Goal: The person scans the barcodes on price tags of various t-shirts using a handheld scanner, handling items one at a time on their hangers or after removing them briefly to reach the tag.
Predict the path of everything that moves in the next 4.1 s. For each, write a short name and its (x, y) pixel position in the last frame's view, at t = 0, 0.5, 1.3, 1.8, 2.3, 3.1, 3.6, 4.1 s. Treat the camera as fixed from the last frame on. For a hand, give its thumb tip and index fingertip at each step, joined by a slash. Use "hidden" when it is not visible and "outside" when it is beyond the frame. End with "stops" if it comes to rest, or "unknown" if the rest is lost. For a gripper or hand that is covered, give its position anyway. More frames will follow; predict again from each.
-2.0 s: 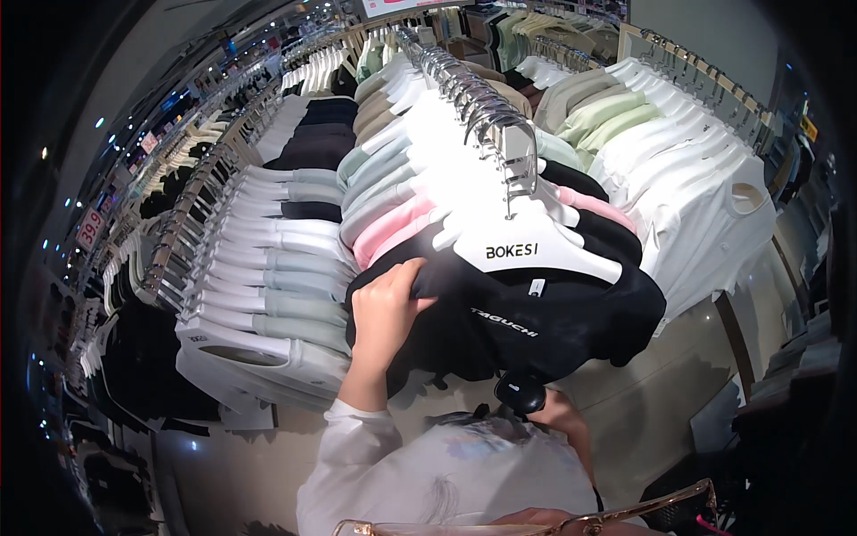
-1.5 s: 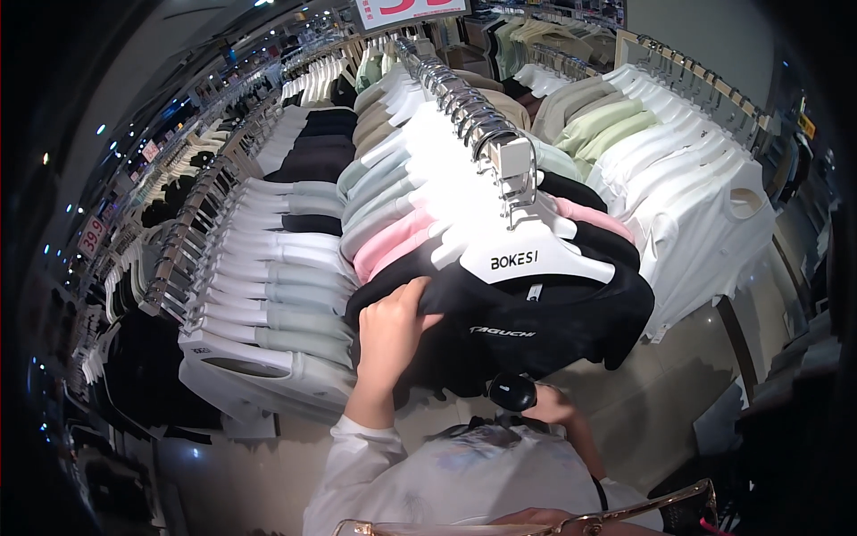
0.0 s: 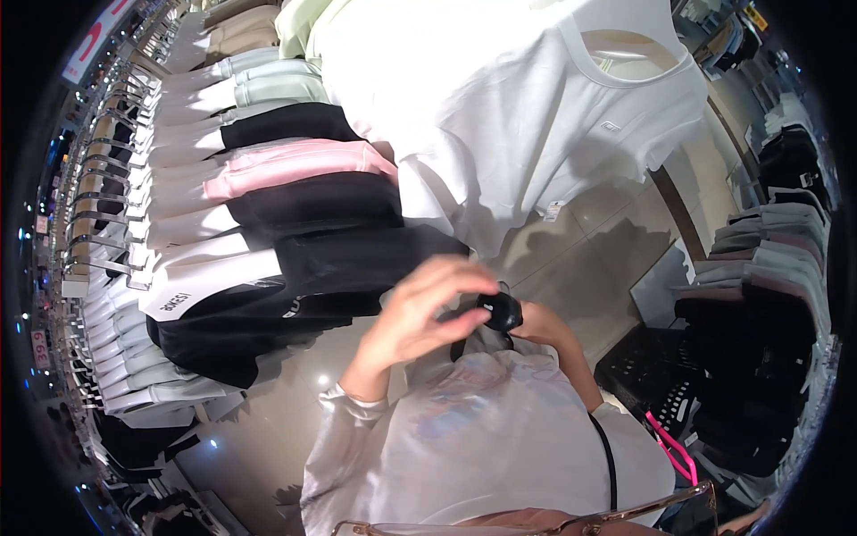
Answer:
black handheld barcode scanner: (501, 311) (564, 264) (565, 204) (497, 314) (405, 423) (445, 396) (464, 391) (547, 341)
white t-shirt on hanger: (549, 127) (568, 130) (477, 304) (338, 434) (394, 416) (387, 428) (393, 416) (429, 320)
left hand: (480, 303)/(485, 273) (470, 68)/(451, 39) outside/(228, 522) outside (410, 469)/(384, 460) (374, 455)/(362, 453) (381, 442)/(368, 439) (464, 399)/(446, 389)
right hand: (508, 326)/(504, 310) (578, 279)/(570, 265) (565, 222)/(560, 204) (511, 335)/(490, 318) (437, 432)/(394, 429) (470, 397)/(438, 394) (486, 401)/(460, 380) (572, 347)/(550, 336)

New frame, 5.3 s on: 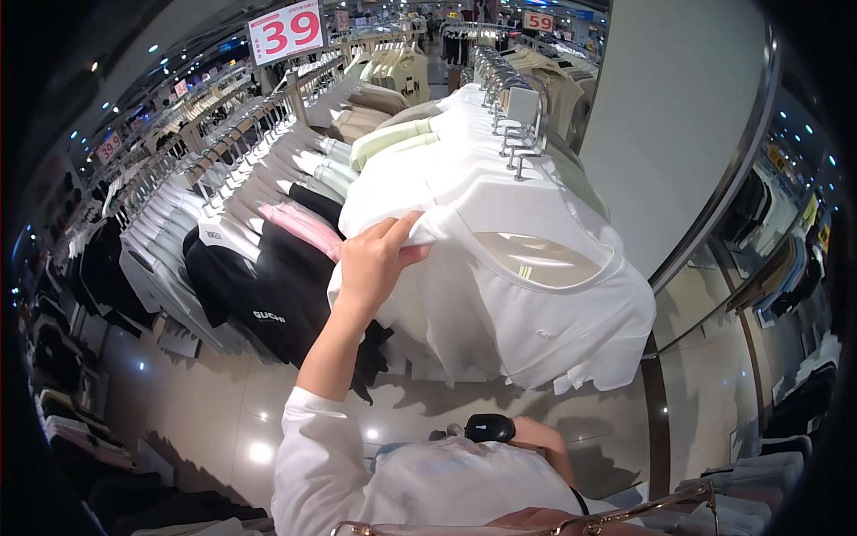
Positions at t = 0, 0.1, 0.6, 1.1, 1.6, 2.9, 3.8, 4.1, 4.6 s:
black handheld barcode scanner: (489, 429) (486, 427) (464, 427) (375, 404) (286, 387) (171, 356) (165, 295) (165, 270) (167, 263)
left hand: (424, 247)/(416, 213) (424, 252)/(417, 218) (388, 305)/(378, 277) (317, 469)/(318, 469) (322, 489)/(328, 492) (224, 466)/(227, 466) (130, 375)/(130, 376) (88, 270)/(83, 267) (85, 267)/(82, 263)
right hand: (503, 441)/(498, 435) (501, 440)/(495, 433) (476, 438)/(473, 429) (390, 418)/(386, 402) (292, 405)/(296, 392) (170, 363)/(175, 357) (162, 301)/(167, 297) (162, 278)/(167, 276) (165, 268)/(170, 265)

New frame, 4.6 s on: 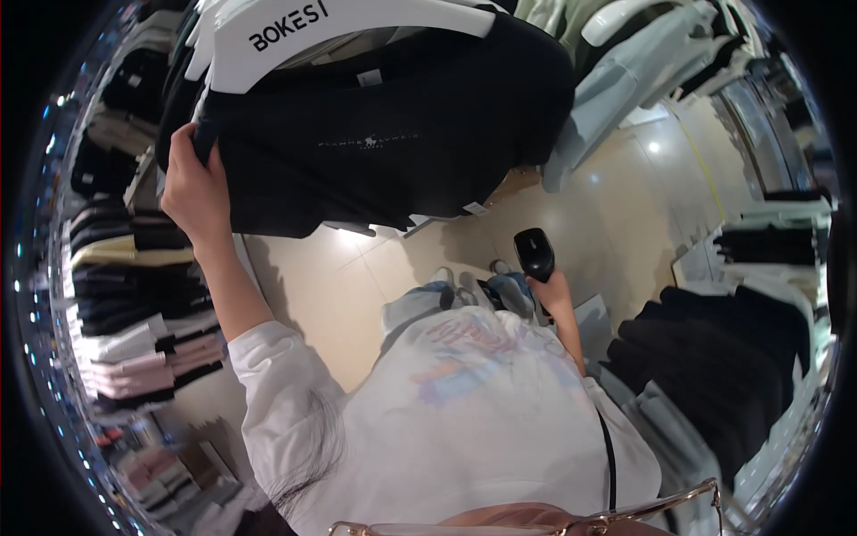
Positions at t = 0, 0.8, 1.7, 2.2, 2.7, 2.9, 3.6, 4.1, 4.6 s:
black handheld barcode scanner: (534, 255) (485, 220) (493, 280) (490, 301) (539, 242) (557, 216) (582, 277) (580, 273) (546, 266)
black horse-logo t-shirt on hanger: (375, 150) (362, 255) (422, 289) (443, 271) (483, 267) (476, 291) (490, 301) (496, 314) (480, 317)
left hand: (211, 139)/(193, 128) (175, 450)/(151, 458) (401, 372)/(387, 380) (475, 342)/(428, 319) (484, 309)/(462, 291) (480, 326)/(470, 315) (493, 355)/(494, 326) (490, 354)/(495, 326) (483, 332)/(458, 328)
right hand: (527, 276)/(537, 265) (508, 233)/(493, 211) (519, 293)/(490, 281) (529, 331)/(482, 300) (564, 268)/(548, 248) (574, 247)/(563, 225) (600, 272)/(588, 265) (598, 266)/(587, 258) (566, 264)/(555, 253)

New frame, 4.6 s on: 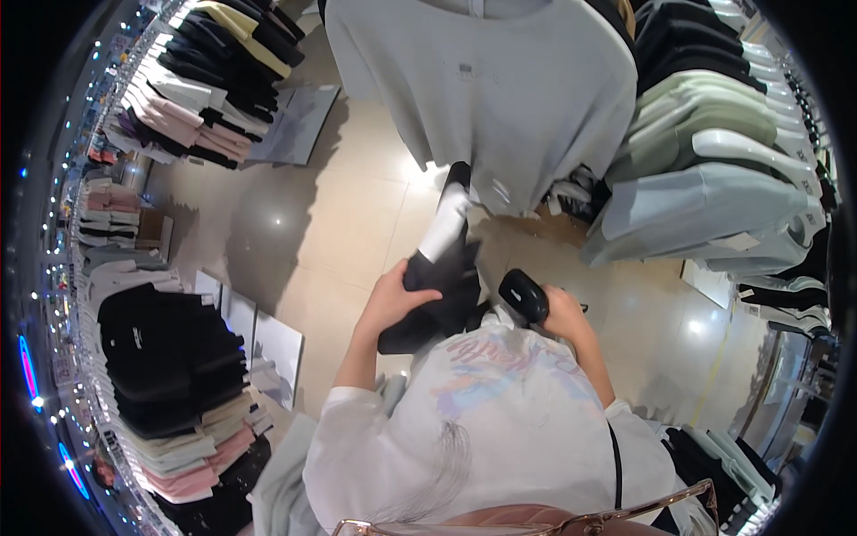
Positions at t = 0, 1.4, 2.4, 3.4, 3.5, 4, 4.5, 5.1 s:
black handheld barcode scanner: (524, 296) (483, 234) (611, 348) hidden hidden (673, 310) (635, 334) (656, 341)
black horse-logo t-shirt on hanger: (439, 281) (422, 17) (786, 210) stops
light blue t-shirt on hanger: (696, 221) (696, 221) (696, 221) (750, 267) (728, 280) (558, 319) (593, 253) (540, 295)
left hand: (429, 289)/(415, 270) (389, 3)/outside (727, 191)/(746, 171) (766, 403)/(777, 400) (731, 419)/(731, 417) (541, 443)/(516, 442) (592, 355)/(575, 333) (566, 332)/(550, 320)
right hand: (539, 310)/(539, 293) (484, 260)/(501, 244) (603, 364)/(613, 355) (688, 293)/(687, 277) (688, 295)/(686, 279) (682, 327)/(672, 313) (644, 358)/(631, 334) (661, 359)/(659, 334)

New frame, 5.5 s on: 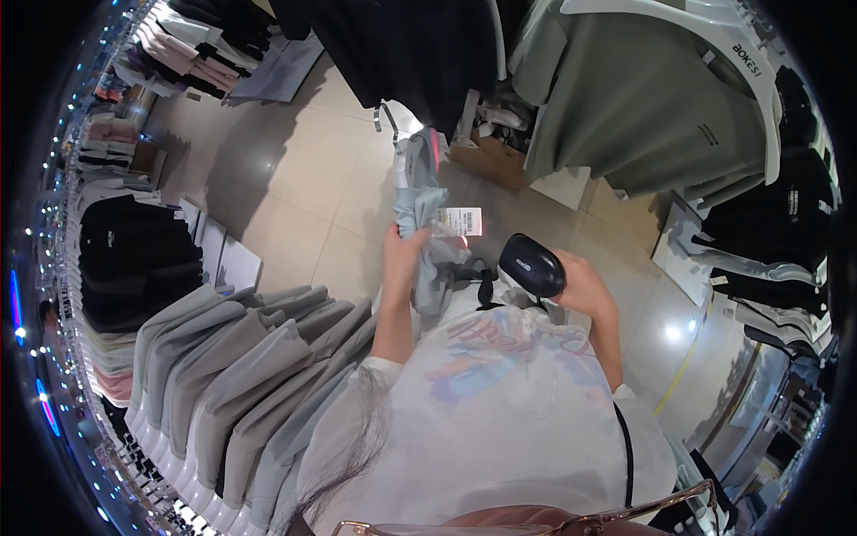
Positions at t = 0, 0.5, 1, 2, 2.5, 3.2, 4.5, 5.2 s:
black handheld barcode scanner: (532, 265) (537, 269) (608, 266) (622, 228) (621, 230) (615, 273) (336, 114) (234, 104)
light blue t-shirt on hanger: (424, 214) (457, 220) (533, 219) (663, 135) (662, 147) (637, 116) hidden hidden
left hand: (429, 228)/(420, 220) (459, 239)/(447, 230) (513, 241)/(497, 224) (649, 40)/(659, 9) (656, 55)/(655, 25) (505, 331)/(502, 331) (386, 296)/(391, 292) (239, 229)/(241, 230)
right hand: (545, 287)/(543, 261) (553, 290)/(549, 265) (619, 286)/(617, 264) (622, 250)/(630, 237) (620, 254)/(628, 239) (630, 282)/(624, 264) (340, 116)/(345, 110) (235, 106)/(241, 102)

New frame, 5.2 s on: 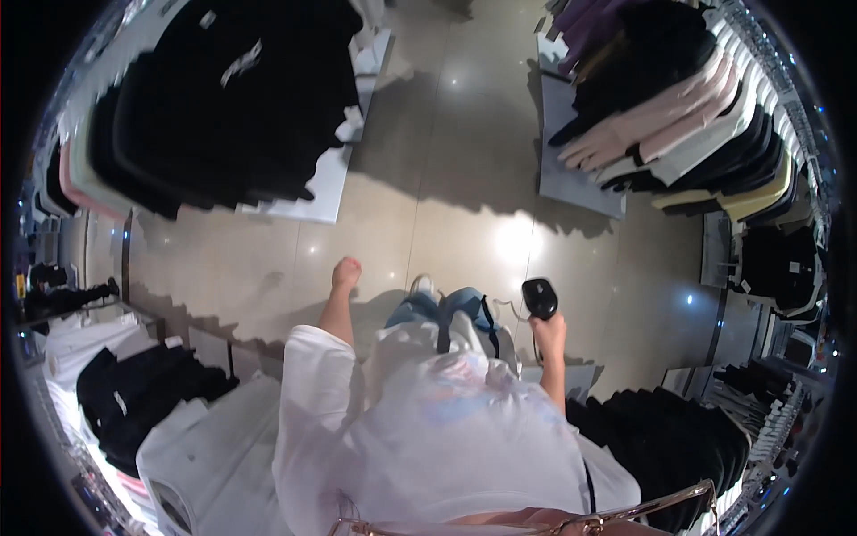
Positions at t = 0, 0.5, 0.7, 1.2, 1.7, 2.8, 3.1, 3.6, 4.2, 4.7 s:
black handheld barcode scanner: (540, 299) (538, 146) (531, 104) (490, 49) outside outside outside outside outside outside
left hand: (358, 266)/(358, 265) (466, 170)/(471, 174) (459, 115)/(457, 119) (391, 70)/(390, 75) (382, 64)/(384, 70) (444, 2)/(442, 10) outside outside unknown
right hand: (535, 317)/(541, 316) (540, 162)/(547, 158) (535, 115)/(541, 112) (492, 54)/(501, 55) outside outside outside outside outside outside

